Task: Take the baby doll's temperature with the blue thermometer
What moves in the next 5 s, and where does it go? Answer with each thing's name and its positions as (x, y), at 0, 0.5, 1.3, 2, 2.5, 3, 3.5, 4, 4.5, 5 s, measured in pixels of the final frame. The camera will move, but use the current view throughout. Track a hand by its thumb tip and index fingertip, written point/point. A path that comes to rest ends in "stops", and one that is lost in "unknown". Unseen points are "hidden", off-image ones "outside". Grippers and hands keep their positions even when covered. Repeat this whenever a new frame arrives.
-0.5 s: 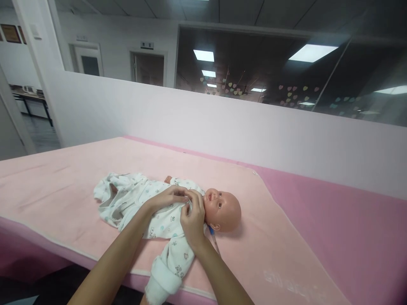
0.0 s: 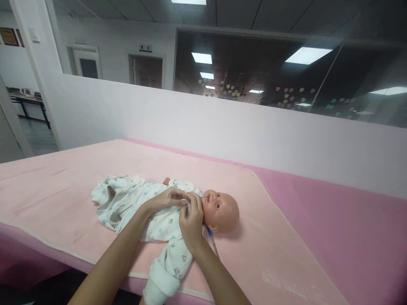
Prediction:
left hand: (187, 203)/(193, 201) (189, 203)/(193, 202) (169, 208)/(169, 209) (168, 209)/(172, 205) (168, 206)/(173, 201) (168, 205)/(174, 203) (168, 207)/(173, 203) (168, 207)/(169, 208) (170, 208)/(168, 206) (149, 213)/(151, 210)
right hand: (188, 204)/(182, 194) (190, 207)/(180, 203) (174, 211)/(171, 209) (174, 207)/(174, 210) (173, 207)/(173, 210) (174, 206)/(173, 208) (174, 206)/(171, 208) (173, 207)/(170, 210) stops

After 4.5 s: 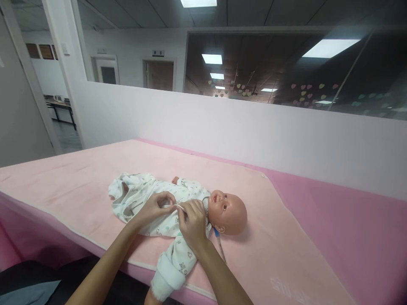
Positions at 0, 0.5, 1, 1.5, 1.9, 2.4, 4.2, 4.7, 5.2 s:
blue-tipped thermometer: (220, 244) (220, 244) (220, 244) (220, 244) (220, 244) (220, 244) (220, 244) (221, 241) (207, 206)
left hand: (177, 206)/(175, 204) (158, 210)/(160, 207) (156, 200)/(158, 206) (158, 210)/(160, 208) (158, 210)/(162, 206) (160, 209)/(160, 209) (197, 208)/(200, 203) (190, 178)/(189, 181) (188, 178)/(188, 180)

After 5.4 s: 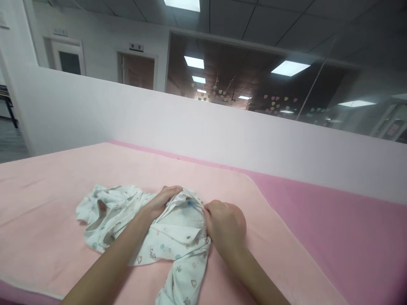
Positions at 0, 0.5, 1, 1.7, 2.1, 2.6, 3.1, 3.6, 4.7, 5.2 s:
left hand: (183, 189)/(183, 192) (182, 187)/(182, 199) (191, 192)/(189, 194) (191, 196)/(182, 200) (189, 197)/(184, 198) stops
right hand: (206, 205)/(206, 217) (193, 205)/(192, 209) (220, 206)/(214, 203) (237, 199)/(226, 203) (235, 201)/(225, 205) (238, 200)/(229, 202) (236, 202)/(227, 208) (243, 199)/(233, 201) stops

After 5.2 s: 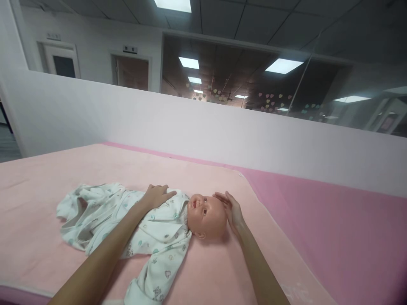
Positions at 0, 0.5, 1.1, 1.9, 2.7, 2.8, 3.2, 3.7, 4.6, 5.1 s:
right hand: (225, 191)/(217, 192) (227, 190)/(219, 191) (225, 191)/(217, 193) (218, 194)/(210, 198) (230, 190)/(219, 192) (224, 192)/(213, 196) (229, 189)/(219, 191) (225, 191)/(216, 191) (223, 192)/(213, 195) (222, 192)/(213, 196)

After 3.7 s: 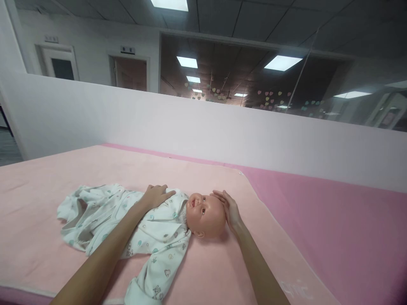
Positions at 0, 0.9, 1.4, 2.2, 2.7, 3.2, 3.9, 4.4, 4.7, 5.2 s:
right hand: (224, 189)/(216, 190) (222, 190)/(212, 194) (221, 191)/(212, 195) (221, 191)/(214, 193) (222, 191)/(213, 194) (221, 191)/(212, 195) (219, 192)/(211, 196) (219, 192)/(211, 196) (218, 192)/(209, 200) (217, 193)/(210, 201)

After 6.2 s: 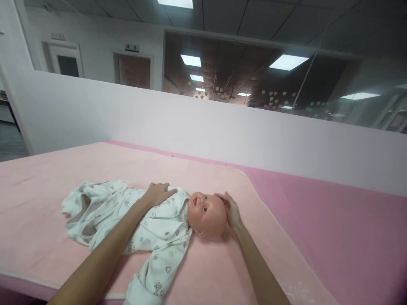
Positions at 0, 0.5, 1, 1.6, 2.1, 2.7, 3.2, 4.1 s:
left hand: (176, 190)/(170, 194) (175, 191)/(171, 192) (171, 180)/(174, 177) (168, 180)/(172, 183) (166, 179)/(168, 183) (162, 183)/(168, 182) (168, 190)/(169, 191) (176, 202)/(177, 203)
right hand: (225, 191)/(214, 195) (225, 191)/(215, 194) (220, 193)/(211, 198) (182, 191)/(182, 199) (180, 192)/(177, 196) (196, 173)/(193, 176) (190, 172)/(188, 173) unknown

